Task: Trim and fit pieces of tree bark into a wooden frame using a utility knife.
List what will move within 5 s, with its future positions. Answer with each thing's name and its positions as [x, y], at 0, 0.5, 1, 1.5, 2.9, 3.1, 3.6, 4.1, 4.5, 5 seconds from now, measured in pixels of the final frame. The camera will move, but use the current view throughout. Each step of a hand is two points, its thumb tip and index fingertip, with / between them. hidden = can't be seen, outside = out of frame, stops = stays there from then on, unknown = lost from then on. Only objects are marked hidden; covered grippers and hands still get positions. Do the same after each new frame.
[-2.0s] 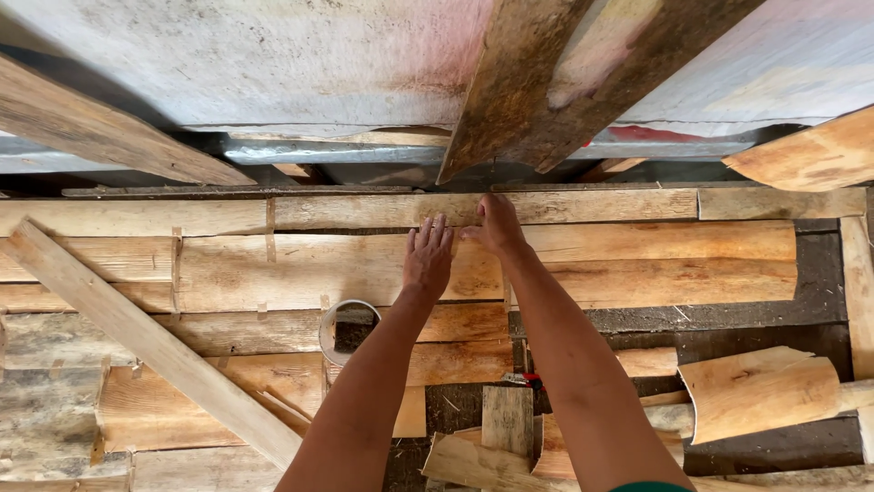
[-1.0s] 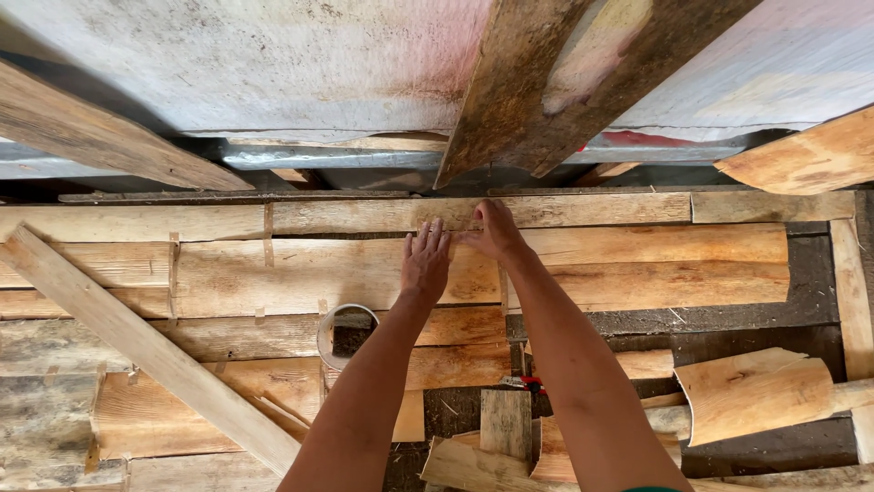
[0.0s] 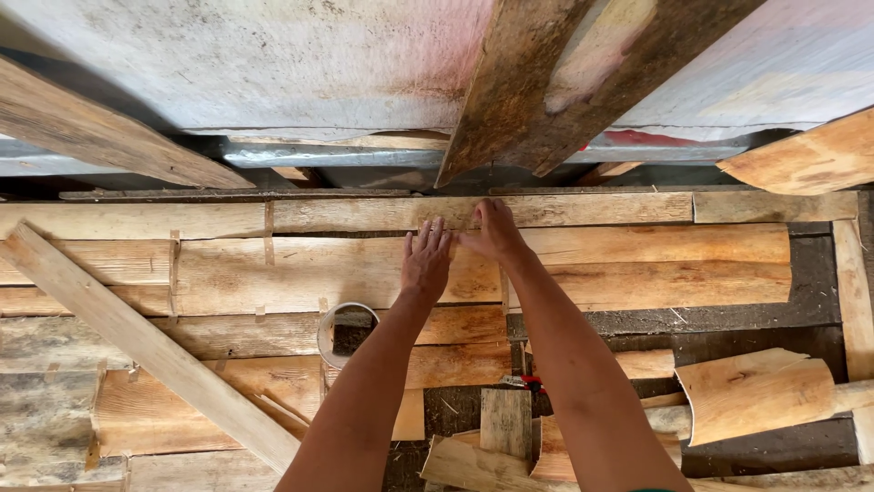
clear plastic cup with dark contents: [348, 333] [348, 333] [348, 333] [348, 333] [417, 339] stops
right hand: [461, 238]/[479, 213] [460, 243]/[476, 215] [467, 231]/[475, 218] [393, 345]/[396, 326] [431, 326]/[431, 316] [466, 278]/[464, 266] [460, 260]/[459, 230] [462, 260]/[467, 231] [478, 226]/[479, 208] [455, 233]/[479, 213]

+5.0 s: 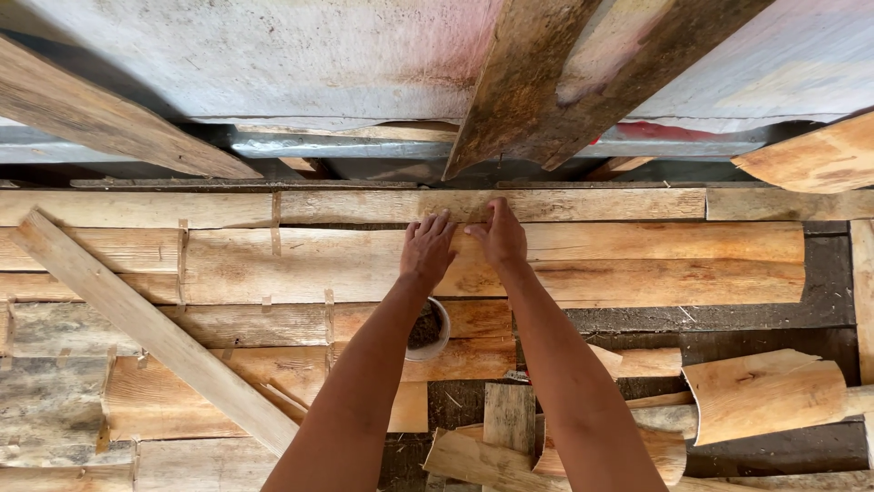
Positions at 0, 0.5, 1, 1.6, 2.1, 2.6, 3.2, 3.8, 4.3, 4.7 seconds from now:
right hand: [466, 228]/[490, 208] [465, 229]/[489, 205] [464, 232]/[489, 206] [466, 220]/[493, 203] [465, 215]/[493, 206] [471, 202]/[496, 205] [469, 221]/[495, 206] [466, 225]/[495, 203] [482, 202]/[494, 202] [467, 234]/[490, 203]

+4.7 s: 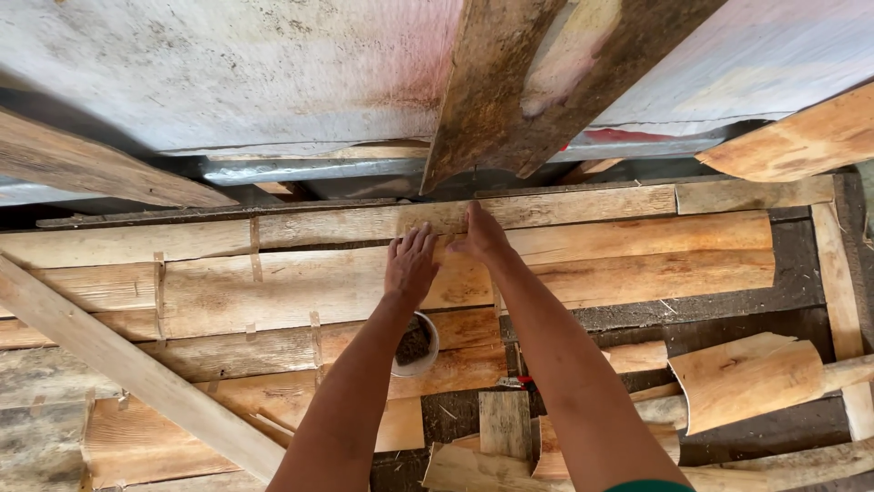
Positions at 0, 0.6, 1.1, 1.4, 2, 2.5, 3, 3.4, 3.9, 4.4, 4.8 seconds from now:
clear plastic cup with dark contents: [415, 343] [415, 343] [415, 343] [415, 343] [406, 351] [367, 366] [335, 380] stops
red utility knife: [519, 380] [519, 380] [519, 380] [519, 380] [519, 380] [519, 380] [519, 380] [519, 380] [534, 385] [582, 412] [582, 416]
left hand: [439, 267]/[434, 234] [436, 265]/[431, 239] [437, 267]/[432, 239] [434, 264]/[427, 241] [387, 349]/[372, 337] [338, 371]/[333, 358] [333, 397]/[303, 378] [429, 426]/[419, 428] [449, 442]/[447, 436] [458, 451]/[453, 445] [456, 452]/[443, 439]
right hand: [447, 247]/[466, 214] [450, 228]/[472, 220] [452, 220]/[468, 218] [458, 228]/[467, 220] [430, 338]/[433, 321] [391, 367]/[392, 344] [387, 404]/[390, 374] [466, 402]/[470, 399] [548, 387]/[547, 374] [522, 388]/[527, 380] [525, 399]/[529, 386]

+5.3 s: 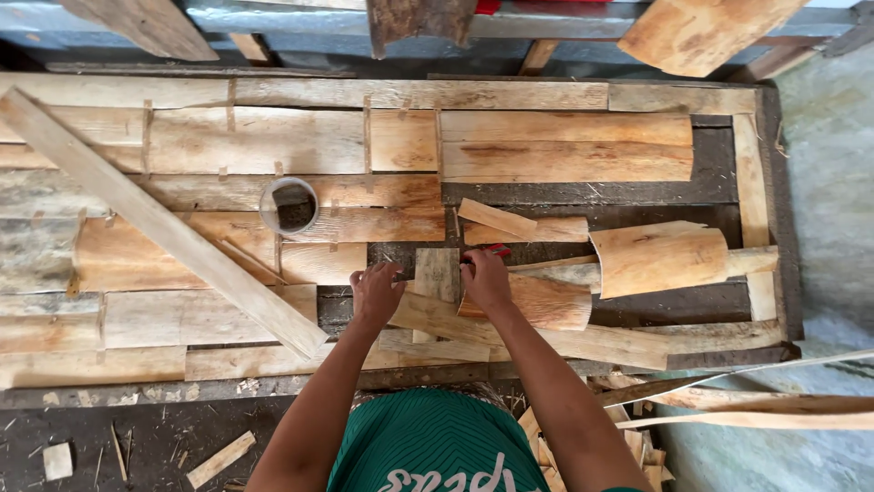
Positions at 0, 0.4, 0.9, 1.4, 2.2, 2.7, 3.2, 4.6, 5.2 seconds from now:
narrow tan bark strips: [508, 223] [508, 223] [508, 223] [508, 223] [497, 222] [493, 223] [462, 172] [368, 171] [364, 187]
left hand: [403, 284]/[400, 269] [428, 282]/[421, 280] [429, 285]/[428, 285] [436, 292]/[429, 286] [437, 275]/[431, 273] [441, 262]/[438, 262] [453, 237]/[446, 231] [395, 223]/[393, 214] [463, 279]/[459, 270]
right hand: [461, 265]/[467, 255] [471, 269]/[476, 263] [475, 275]/[479, 266] [481, 276]/[491, 264] [514, 247]/[517, 221] [511, 242]/[511, 216] [486, 191]/[488, 185] [466, 210]/[460, 205] [463, 223]/[461, 205]

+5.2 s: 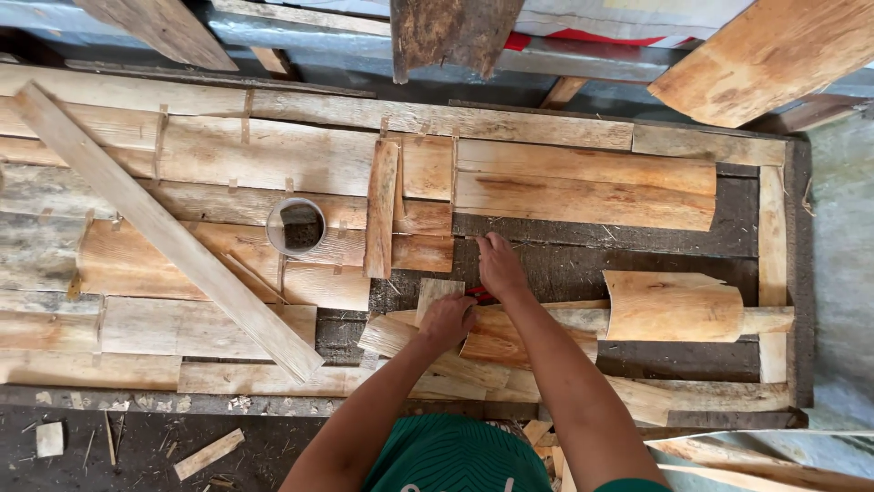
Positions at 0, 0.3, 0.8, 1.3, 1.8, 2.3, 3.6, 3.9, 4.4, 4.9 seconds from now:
red utility knife: [479, 294] [479, 294] [479, 294] [488, 293] [493, 295] [500, 287] [462, 271] [466, 267] [450, 260] [450, 256]
left hand: [476, 314]/[472, 303] [475, 316]/[470, 310] [473, 311]/[472, 309] [473, 307]/[468, 291] [480, 304]/[478, 290] [487, 294]/[474, 288] [448, 268]/[443, 264] [421, 276]/[433, 246] stops
right hand: [480, 255]/[480, 236] [478, 252]/[480, 236] [483, 249]/[484, 235] [507, 260]/[510, 251] [507, 288]/[516, 293] [516, 294]/[520, 298] [463, 283]/[470, 278] [463, 279]/[472, 265] [448, 277]/[457, 244] [448, 276]/[458, 245]

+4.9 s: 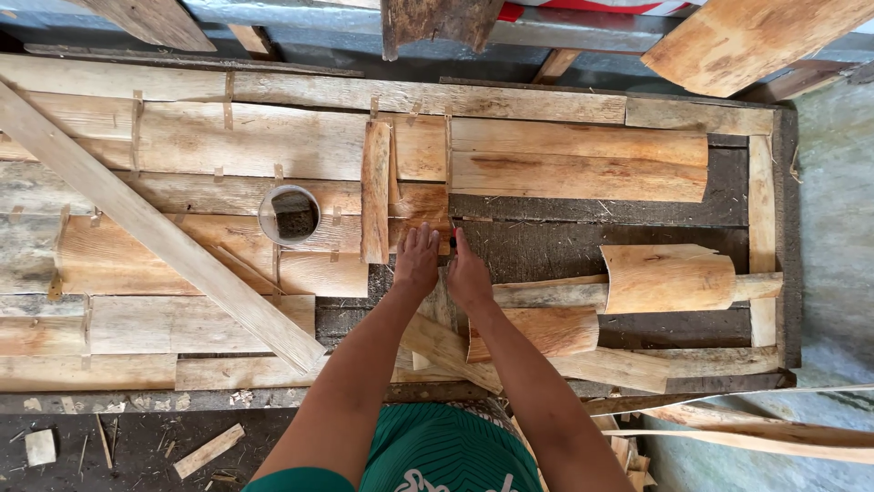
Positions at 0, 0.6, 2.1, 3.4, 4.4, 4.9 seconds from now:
red utility knife: [453, 239] [452, 233] [449, 250] [450, 265] [452, 233] [450, 229]
right hand: [454, 259]/[462, 227] [449, 255]/[459, 224] [449, 264]/[458, 232] [450, 285]/[460, 252] [453, 251]/[461, 220] [450, 248]/[458, 218]

